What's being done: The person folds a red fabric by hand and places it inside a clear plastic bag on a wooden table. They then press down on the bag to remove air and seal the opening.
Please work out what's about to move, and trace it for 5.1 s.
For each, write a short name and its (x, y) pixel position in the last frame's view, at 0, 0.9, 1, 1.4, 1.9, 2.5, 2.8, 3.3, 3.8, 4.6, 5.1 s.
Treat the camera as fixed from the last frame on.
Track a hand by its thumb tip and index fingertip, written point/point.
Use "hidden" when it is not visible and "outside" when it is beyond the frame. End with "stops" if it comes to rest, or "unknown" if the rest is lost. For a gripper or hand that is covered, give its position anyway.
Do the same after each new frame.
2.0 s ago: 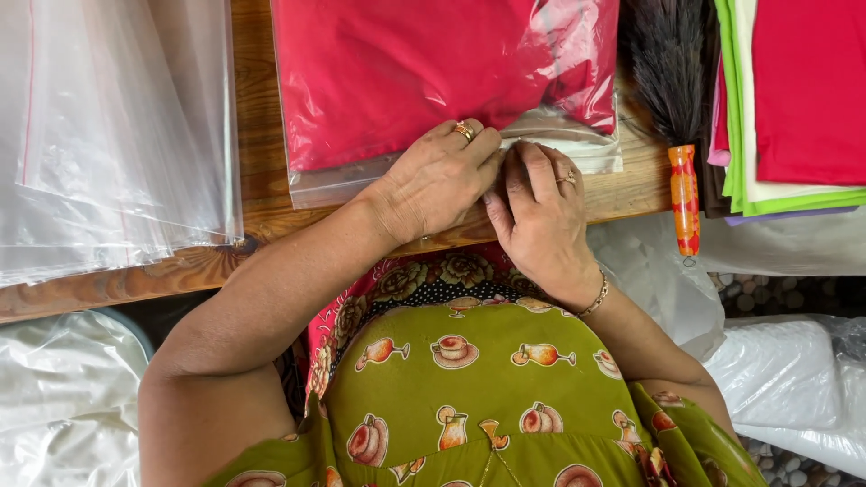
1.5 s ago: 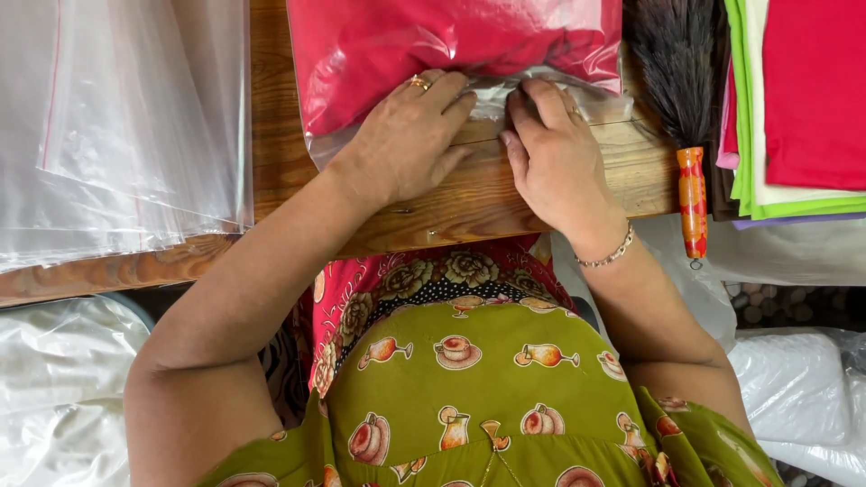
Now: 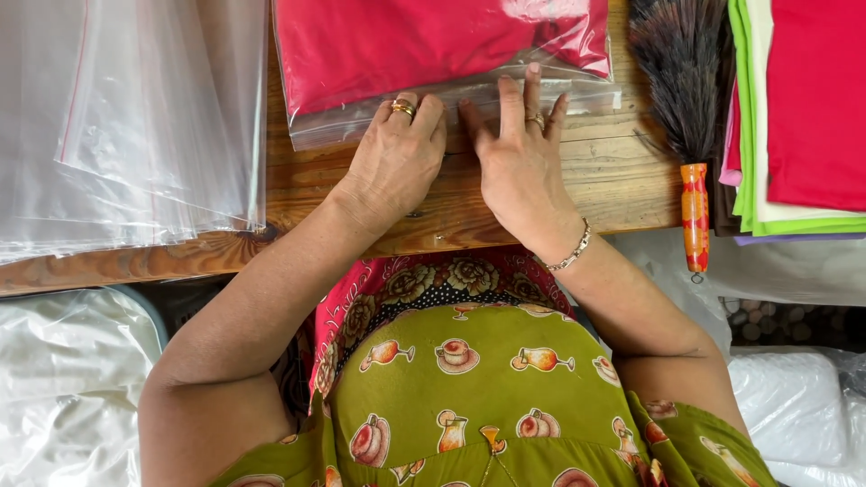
clear plastic bag with red fabric: (444, 54) (445, 56) (446, 56) (444, 58) (448, 55) (444, 57) (455, 61) stops
left hand: (420, 132)/(431, 119) (416, 143)/(434, 115) (417, 146)/(439, 111) (432, 136)/(436, 128) (432, 138)/(441, 123) (414, 150)/(429, 139) (444, 141)/(447, 138) (407, 158)/(412, 152) (362, 172)/(364, 158) (380, 139)/(389, 138) (396, 149)/(390, 141)
right hand: (489, 147)/(465, 108) (606, 122)/(583, 103) (610, 128)/(590, 104) (449, 167)/(461, 119) (554, 137)/(580, 103) (566, 138)/(595, 106) (462, 156)/(466, 123) (460, 158)/(466, 125) (469, 162)/(468, 132) (476, 114)/(477, 127) (461, 150)/(459, 134)

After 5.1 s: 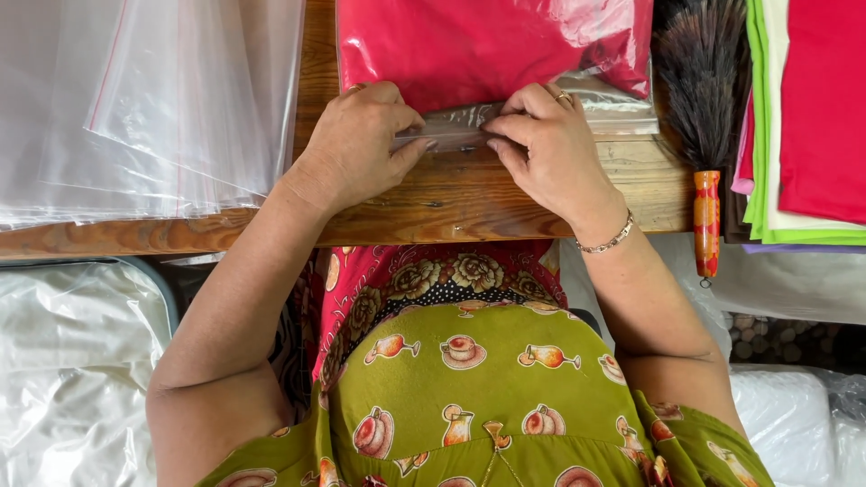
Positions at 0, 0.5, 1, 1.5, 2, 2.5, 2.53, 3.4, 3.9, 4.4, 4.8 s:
left hand: (425, 140)/(419, 132) (417, 121)/(412, 133) (412, 124)/(415, 126) (403, 123)/(419, 128) (405, 140)/(406, 142) (421, 136)/(407, 144) (421, 136)/(408, 144) (422, 135)/(408, 150) (422, 135)/(408, 151) (447, 146)/(442, 153) (445, 147)/(442, 152)
right hand: (488, 145)/(488, 130) (494, 114)/(497, 117) (550, 120)/(558, 117) (566, 130)/(550, 129) (559, 136)/(547, 139) (551, 138)/(534, 141) (550, 138)/(534, 141) (540, 150)/(520, 145) (533, 151)/(513, 146) (528, 160)/(514, 150) (524, 164)/(505, 155)

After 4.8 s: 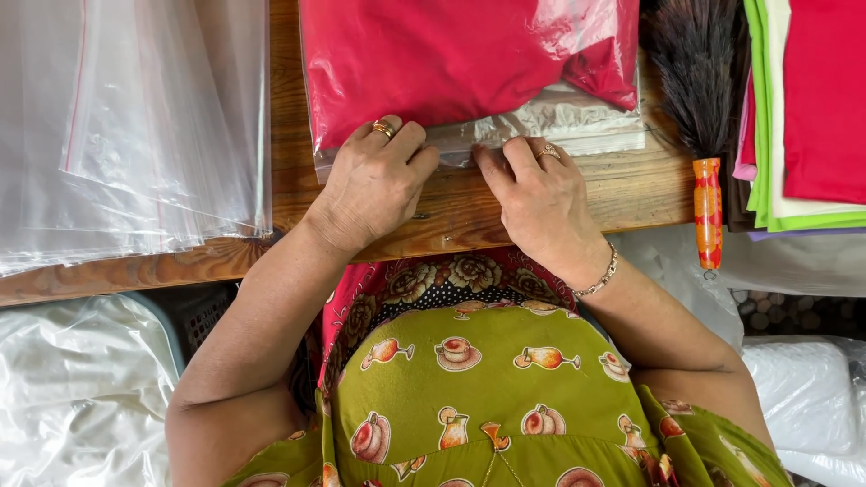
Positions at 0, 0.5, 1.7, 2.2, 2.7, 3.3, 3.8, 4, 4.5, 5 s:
left hand: (424, 158)/(422, 162) (423, 161)/(427, 159) (427, 164)/(431, 163) (425, 165)/(425, 166) (421, 168)/(414, 173) (423, 169)/(414, 177) (421, 162)/(409, 176) (423, 164)/(410, 176) (432, 165)/(420, 175) (425, 162)/(425, 159)
right hand: (506, 170)/(487, 161) (497, 167)/(473, 153) (483, 175)/(468, 159) (473, 180)/(461, 165) (473, 183)/(455, 171) (489, 184)/(486, 166) (584, 164)/(577, 149) (617, 163)/(602, 152) (499, 187)/(498, 171) (490, 156)/(490, 151)

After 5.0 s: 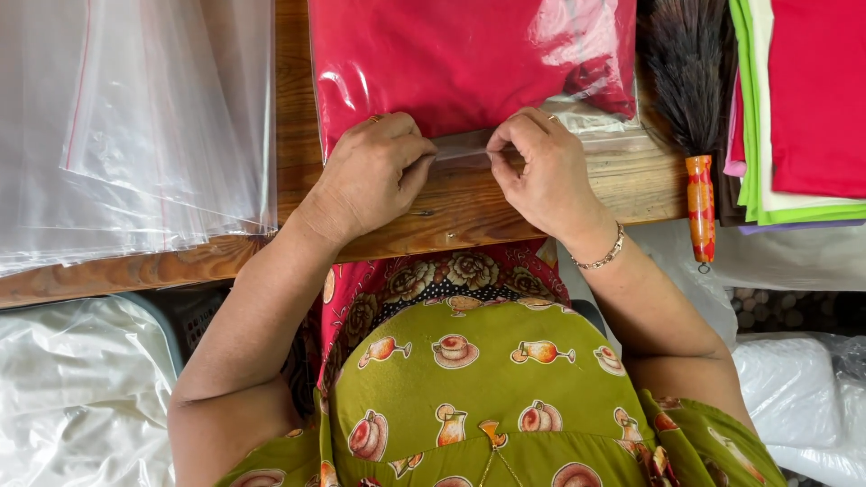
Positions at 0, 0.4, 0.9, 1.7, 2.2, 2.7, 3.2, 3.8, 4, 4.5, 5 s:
clear plastic bag with red fabric: (474, 70) (477, 72) (494, 70) (500, 71) (505, 68) (503, 89) (518, 86) (506, 89) (509, 74) (476, 87) (490, 75)
left hand: (430, 159)/(430, 156) (420, 164)/(415, 171) (378, 165)/(372, 174) (405, 168)/(398, 164) (423, 165)/(422, 175) (496, 231)/(469, 203) (467, 131)/(468, 87) (437, 135)/(412, 64) (483, 197)/(460, 126) (470, 199)/(487, 178) (475, 189)/(463, 114)
right hand: (492, 154)/(493, 149) (502, 152)/(498, 152) (596, 139)/(586, 140) (458, 179)/(452, 168) (533, 166)/(536, 143) (570, 105)/(583, 56) (510, 72)/outside (576, 53)/outside (606, 3)/outside (495, 109)/(503, 15) (483, 226)/(481, 152)

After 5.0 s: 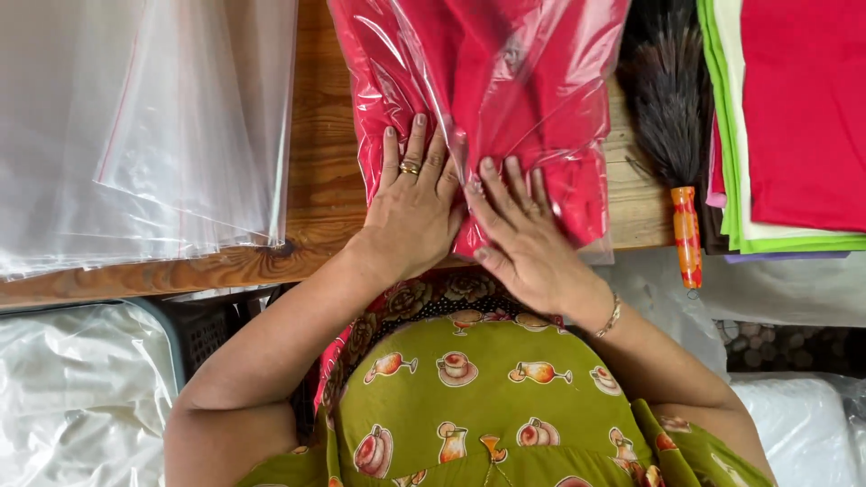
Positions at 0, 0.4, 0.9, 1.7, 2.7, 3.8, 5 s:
clear plastic bag with red fabric: (484, 101) (486, 93) (483, 101) (473, 145) (479, 139) (472, 139) (467, 131)
left hand: (470, 206)/(461, 136) (469, 220)/(463, 161) (465, 111)/(435, 32) (471, 82)/(464, 19) (484, 99)/(466, 35) (473, 90)/(470, 24) (398, 166)/(409, 151)
right hand: (476, 240)/(475, 171) (480, 221)/(477, 156) (553, 96)/(576, 24) (484, 102)/(496, 38) (539, 10)/outside (476, 61)/(494, 0) (409, 256)/(417, 182)

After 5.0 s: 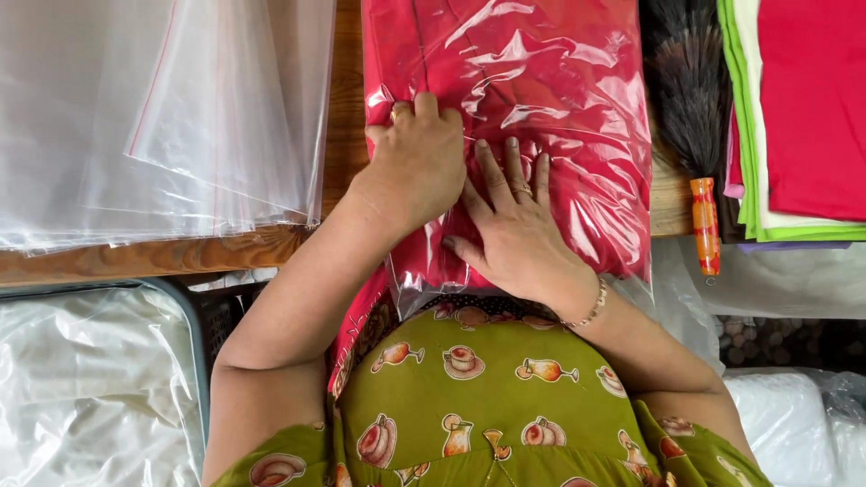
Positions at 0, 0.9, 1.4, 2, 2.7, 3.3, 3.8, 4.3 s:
clear plastic bag with red fabric: (507, 119) (512, 106) (511, 109) (509, 118) (504, 133) stops
left hand: (437, 152)/(444, 140) (499, 210)/(467, 124) (489, 210)/(470, 129) (509, 73)/(472, 9) (512, 46)/outside (515, 46)/outside (517, 46)/outside (500, 23)/outside
right hand: (445, 242)/(455, 169) (547, 190)/(574, 128) (567, 198)/(586, 140) (552, 91)/(570, 41) (528, 62)/(559, 4) (546, 42)/outside (573, 34)/outside (521, 78)/(537, 20)

